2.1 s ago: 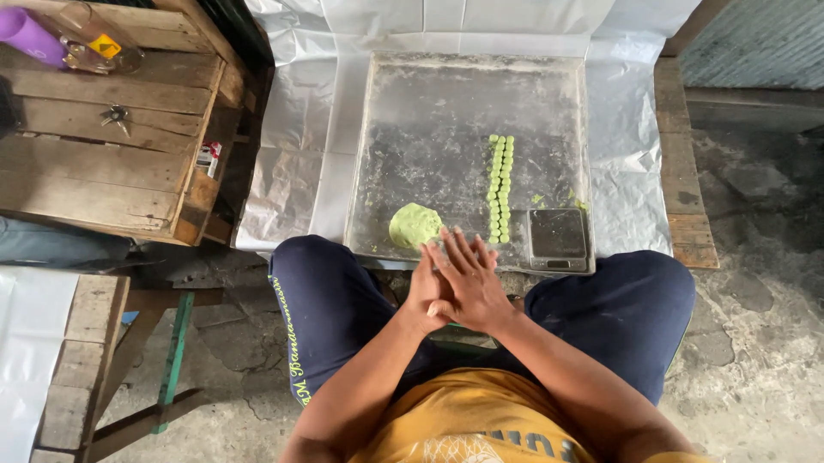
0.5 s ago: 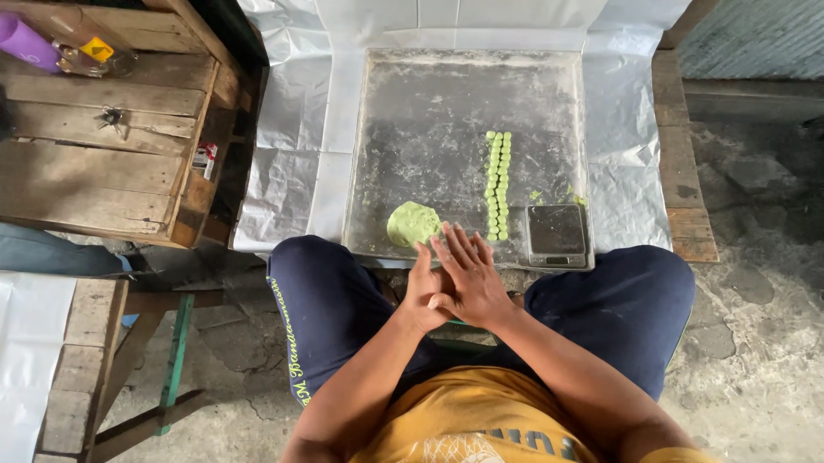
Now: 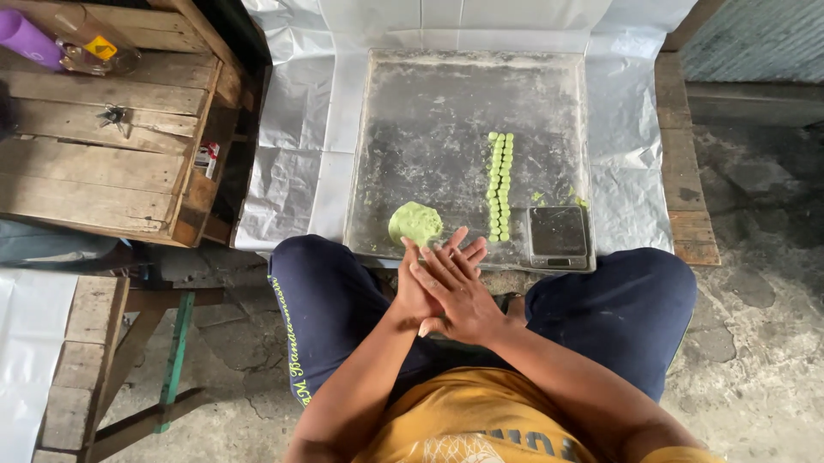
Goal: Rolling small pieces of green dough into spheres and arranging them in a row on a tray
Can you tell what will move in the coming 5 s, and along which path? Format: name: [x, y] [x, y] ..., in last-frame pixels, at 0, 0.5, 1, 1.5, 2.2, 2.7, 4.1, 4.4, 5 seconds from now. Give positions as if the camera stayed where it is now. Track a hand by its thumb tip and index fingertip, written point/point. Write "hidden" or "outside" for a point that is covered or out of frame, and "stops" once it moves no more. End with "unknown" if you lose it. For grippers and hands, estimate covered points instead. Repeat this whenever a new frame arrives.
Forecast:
left hand: [402, 239]/[458, 225] [415, 346]/[411, 263] [424, 314]/[424, 248] [420, 330]/[419, 255] [404, 250]/[454, 226] [417, 329]/[420, 256] [410, 260]/[455, 227] [416, 322]/[413, 263] [420, 261]/[463, 228]
right hand: [418, 340]/[411, 266] [426, 310]/[432, 237] [426, 314]/[434, 238] [420, 329]/[424, 252] [419, 331]/[422, 254] [416, 337]/[418, 258] [412, 354]/[402, 274] [412, 349]/[404, 271] [417, 342]/[412, 269]

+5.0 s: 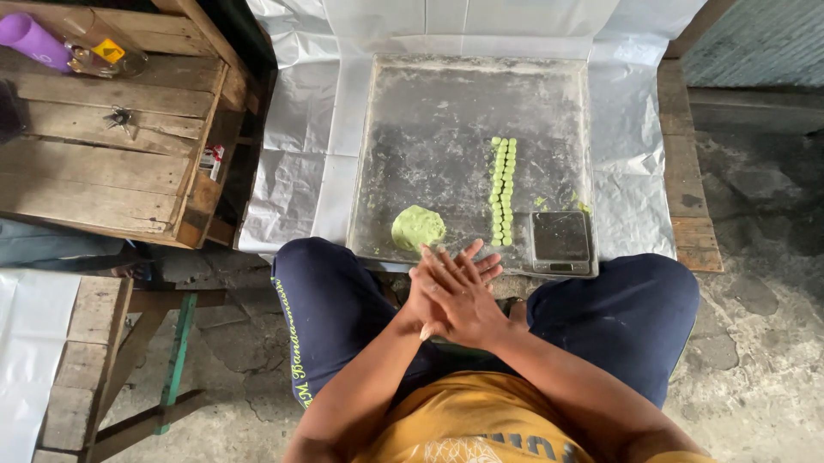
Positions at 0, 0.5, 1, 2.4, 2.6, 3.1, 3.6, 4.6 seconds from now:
left hand: [423, 265]/[465, 233] [438, 257]/[478, 247] [417, 335]/[420, 256] [427, 324]/[430, 253] [427, 315]/[442, 238] [441, 253]/[488, 242] [422, 329]/[420, 259] [427, 259]/[476, 247]
right hand: [420, 346]/[414, 273] [413, 359]/[408, 278] [423, 335]/[424, 256] unknown

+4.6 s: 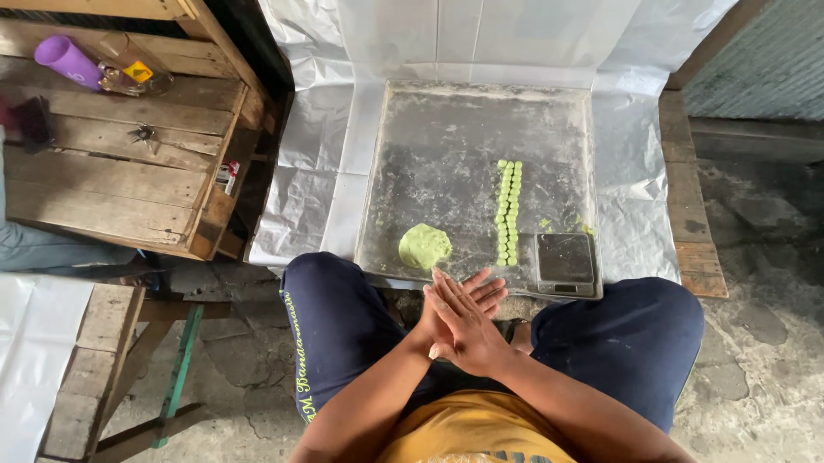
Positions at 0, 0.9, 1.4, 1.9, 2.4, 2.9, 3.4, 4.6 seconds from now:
left hand: [434, 278]/[482, 267] [420, 362]/[419, 282] [428, 339]/[433, 266] [427, 359]/[426, 282] [438, 328]/[439, 265] [436, 325]/[440, 259] [433, 325]/[443, 253] [425, 360]/[420, 281]
right hand: [428, 361]/[427, 287] [423, 369]/[418, 289] [421, 368]/[417, 288] [446, 333]/[444, 261] [430, 355]/[427, 275] [430, 344]/[430, 266] [433, 345]/[431, 267] [441, 336]/[438, 258]

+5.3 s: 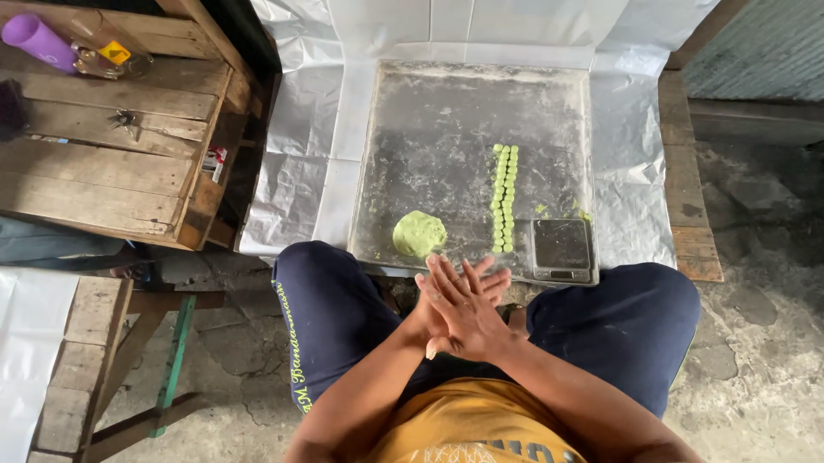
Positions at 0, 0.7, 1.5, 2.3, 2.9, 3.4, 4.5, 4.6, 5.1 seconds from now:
small green dough ball: hidden hidden hidden hidden hidden [457, 295] [497, 238] [504, 222] [505, 156]
left hand: [427, 360]/[419, 278] [447, 274]/[469, 233] [434, 301]/[445, 243] [431, 316]/[469, 246] [426, 367]/[413, 280] [444, 254]/[479, 278] [456, 251]/[470, 251] [480, 269]/[479, 266] [477, 275]/[479, 270]
right hand: [433, 344]/[431, 262] [442, 329]/[436, 248] [434, 360]/[424, 277] [427, 374]/[406, 285] [432, 349]/[421, 265] [459, 319]/[452, 244] [477, 238]/[479, 229] [489, 223]/[487, 213] [500, 164]/[504, 157]

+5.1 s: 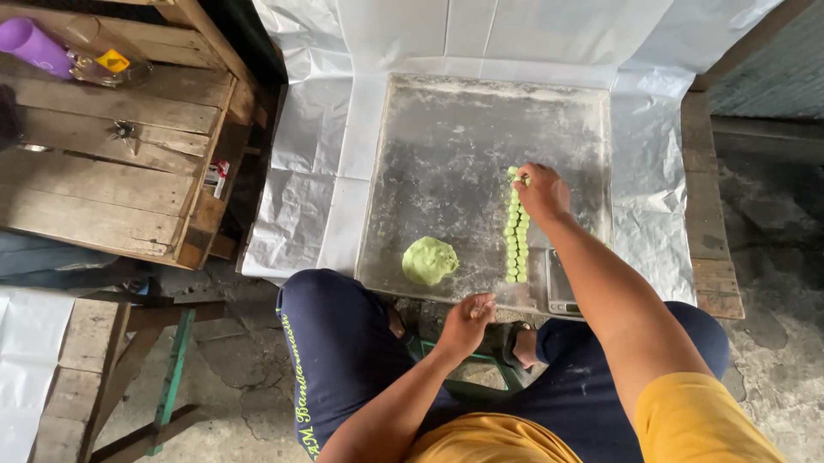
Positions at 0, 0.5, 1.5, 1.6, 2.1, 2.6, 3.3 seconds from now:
large lump of green dough: [429, 261] [429, 261] [429, 261] [429, 261] [441, 265] [425, 259] [478, 328]
left hand: [492, 305]/[493, 298] [491, 304]/[493, 298] [478, 290]/[469, 267] [472, 285]/[460, 251] [454, 282]/[449, 253] [437, 259]/[427, 248] [480, 295]/[494, 301]
right hand: [516, 185]/[520, 177] [511, 182]/[512, 176] [502, 320]/[499, 317] [506, 314]/[499, 311] [508, 316]/[501, 314] [502, 325]/[505, 323] [454, 348]/[473, 287]

